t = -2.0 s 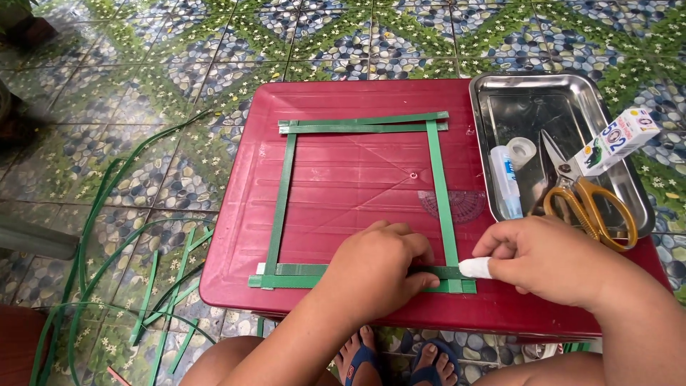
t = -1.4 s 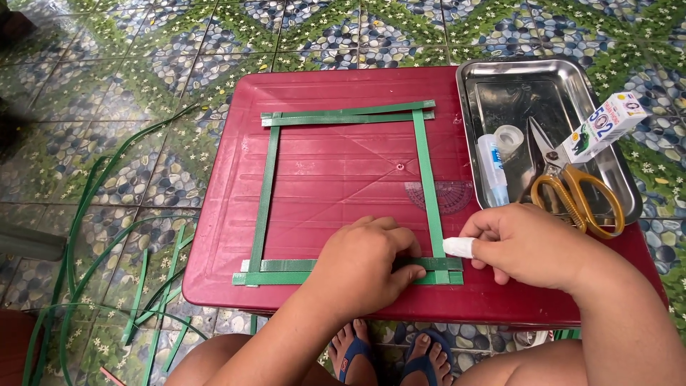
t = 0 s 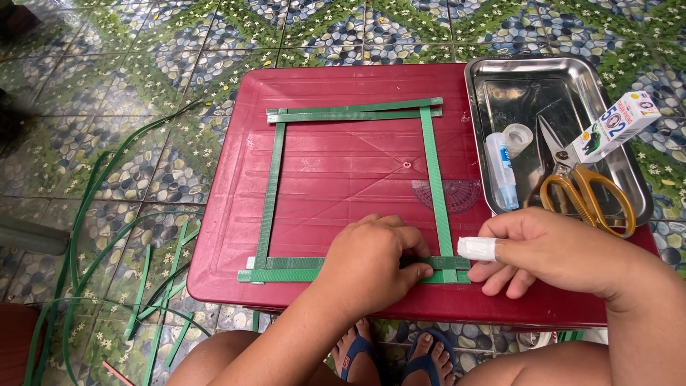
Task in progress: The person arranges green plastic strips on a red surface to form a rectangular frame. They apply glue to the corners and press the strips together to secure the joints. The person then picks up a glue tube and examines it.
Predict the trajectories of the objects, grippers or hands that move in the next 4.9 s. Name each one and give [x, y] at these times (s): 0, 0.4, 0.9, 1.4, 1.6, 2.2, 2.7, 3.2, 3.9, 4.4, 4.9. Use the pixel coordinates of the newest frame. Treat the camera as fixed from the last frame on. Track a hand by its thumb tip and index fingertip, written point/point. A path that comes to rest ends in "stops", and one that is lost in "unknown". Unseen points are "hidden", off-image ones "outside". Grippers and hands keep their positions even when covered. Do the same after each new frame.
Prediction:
dark green plastic strip: [317, 263] [316, 263] [315, 265] [309, 262] [362, 261] [355, 263] stops
left hand: [428, 273]/[423, 256] [428, 273]/[421, 257] [428, 273]/[422, 262] [407, 271]/[402, 260] [310, 277]/[323, 258] [242, 281]/[238, 271] [244, 279]/[241, 269] [244, 279]/[244, 263] [247, 280]/[238, 270] [247, 278]/[241, 261] [243, 278]/[241, 267]
right hand: [490, 249]/[467, 264] [487, 240]/[467, 256] [473, 229]/[453, 241] [470, 252]/[463, 267] [469, 249]/[459, 262] [468, 249]/[453, 260] [466, 249]/[451, 254] [464, 251]/[446, 256] [464, 252]/[443, 258] [456, 252]/[439, 257] [465, 254]/[437, 254]

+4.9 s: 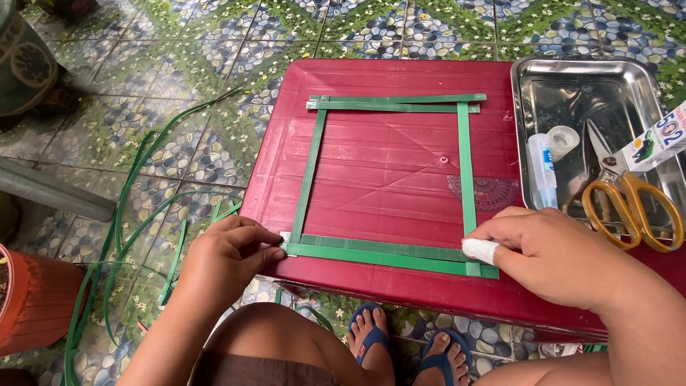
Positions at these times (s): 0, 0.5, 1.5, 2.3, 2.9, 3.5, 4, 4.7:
left hand: [278, 253]/[277, 243] [279, 254]/[282, 236] [394, 288]/[409, 258] [383, 284]/[409, 253] [383, 282]/[410, 250] [386, 283]/[409, 248] [386, 282]/[408, 250] [380, 280]/[393, 254]

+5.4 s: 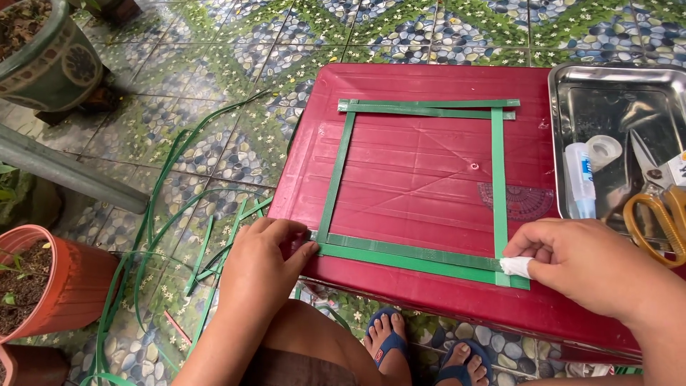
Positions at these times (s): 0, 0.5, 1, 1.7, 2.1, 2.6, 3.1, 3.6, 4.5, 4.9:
dark green plastic strip: [412, 251] [408, 251] [411, 252] [410, 248] [405, 248] [392, 245] [396, 245] [414, 248] stops
left hand: [314, 247]/[307, 237] [329, 270]/[332, 249] [395, 314]/[367, 241] [390, 312]/[366, 238] [389, 312]/[367, 239] [373, 297]/[369, 240] [376, 306]/[370, 239] [370, 298]/[369, 239] [367, 291]/[370, 239] [364, 291]/[368, 239]
right hand: [530, 264]/[511, 264] [525, 263]/[507, 262] [527, 264]/[509, 263] [535, 255]/[511, 252] [453, 288]/[434, 247] [419, 304]/[401, 260] [420, 315]/[407, 259] [444, 313]/[435, 262] [448, 315]/[442, 264] [448, 316]/[441, 263]

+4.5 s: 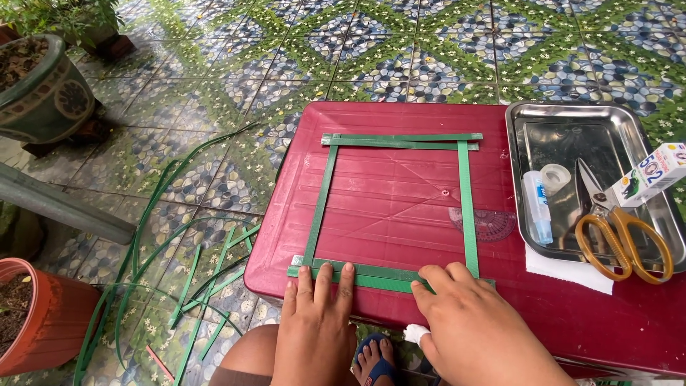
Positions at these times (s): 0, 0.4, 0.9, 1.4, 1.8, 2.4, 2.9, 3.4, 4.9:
dark green plastic strip: [390, 273] [390, 274] [390, 273] [392, 273] [395, 275] [332, 265] [346, 268] stops
left hand: [348, 317]/[349, 266] [345, 317]/[347, 266] [348, 313]/[348, 266] [352, 319]/[349, 265] [393, 216]/[393, 174] [414, 264]/[421, 268] [430, 281]/[412, 268] [430, 280]/[418, 272] [437, 288]/[421, 270]
right hand: [422, 336]/[416, 288] [422, 338]/[415, 287] [427, 338]/[415, 287] [431, 337]/[417, 287] [425, 335]/[414, 285] [431, 343]/[424, 310] [519, 248]/[498, 239] [501, 259]/[483, 265] [499, 246]/[483, 249]

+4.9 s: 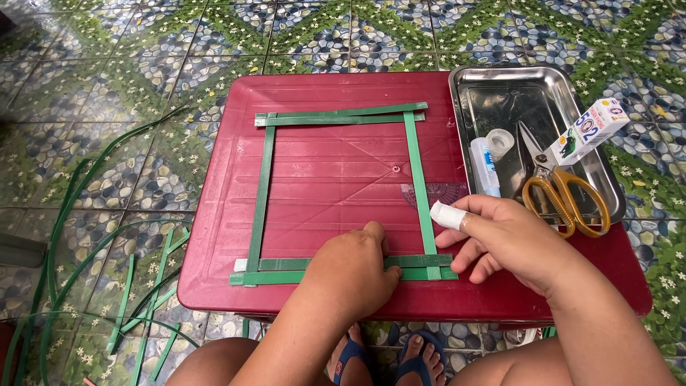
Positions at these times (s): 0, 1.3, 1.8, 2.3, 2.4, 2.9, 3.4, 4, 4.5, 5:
dark green plastic strip: [302, 264] [300, 263] [304, 265] [298, 265] [300, 264] [301, 267] [343, 264] stops
left hand: [396, 270]/[378, 253] [392, 269]/[373, 253] [397, 271]/[378, 249] [394, 263]/[378, 250] [384, 264]/[377, 251] [375, 276]/[376, 257] [238, 296]/[240, 272] [241, 285]/[242, 271] stops
right hand: [455, 219]/[438, 223] [448, 223]/[430, 227] [440, 234]/[424, 227] [398, 270]/[391, 273] [401, 279]/[390, 278] [415, 293]/[408, 293] [401, 290]/[409, 296] [403, 288]/[410, 291] [401, 289]/[412, 299] [398, 290]/[410, 297]

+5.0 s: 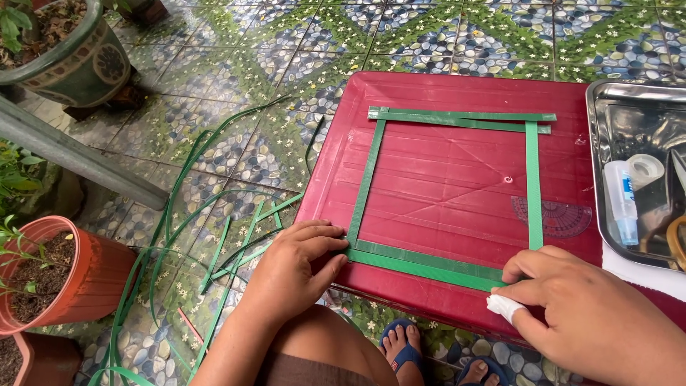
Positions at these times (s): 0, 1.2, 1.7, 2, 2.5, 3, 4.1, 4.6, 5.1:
dark green plastic strip: [442, 263] [411, 257] [411, 257] [412, 256] [413, 259] [414, 258] hidden [492, 273] [444, 249]
white 502 glue box: hidden hidden hidden hidden hidden hidden outside [658, 110] [439, 160]
left hand: [343, 258]/[348, 246] [339, 256]/[341, 240] [339, 259]/[343, 237] [341, 263]/[339, 230] [332, 235]/[330, 227] [325, 238]/[330, 225] outside [667, 93]/[599, 42] [433, 143]/[426, 123]
right hand: [497, 303]/[506, 315] [436, 326]/[412, 264] stops

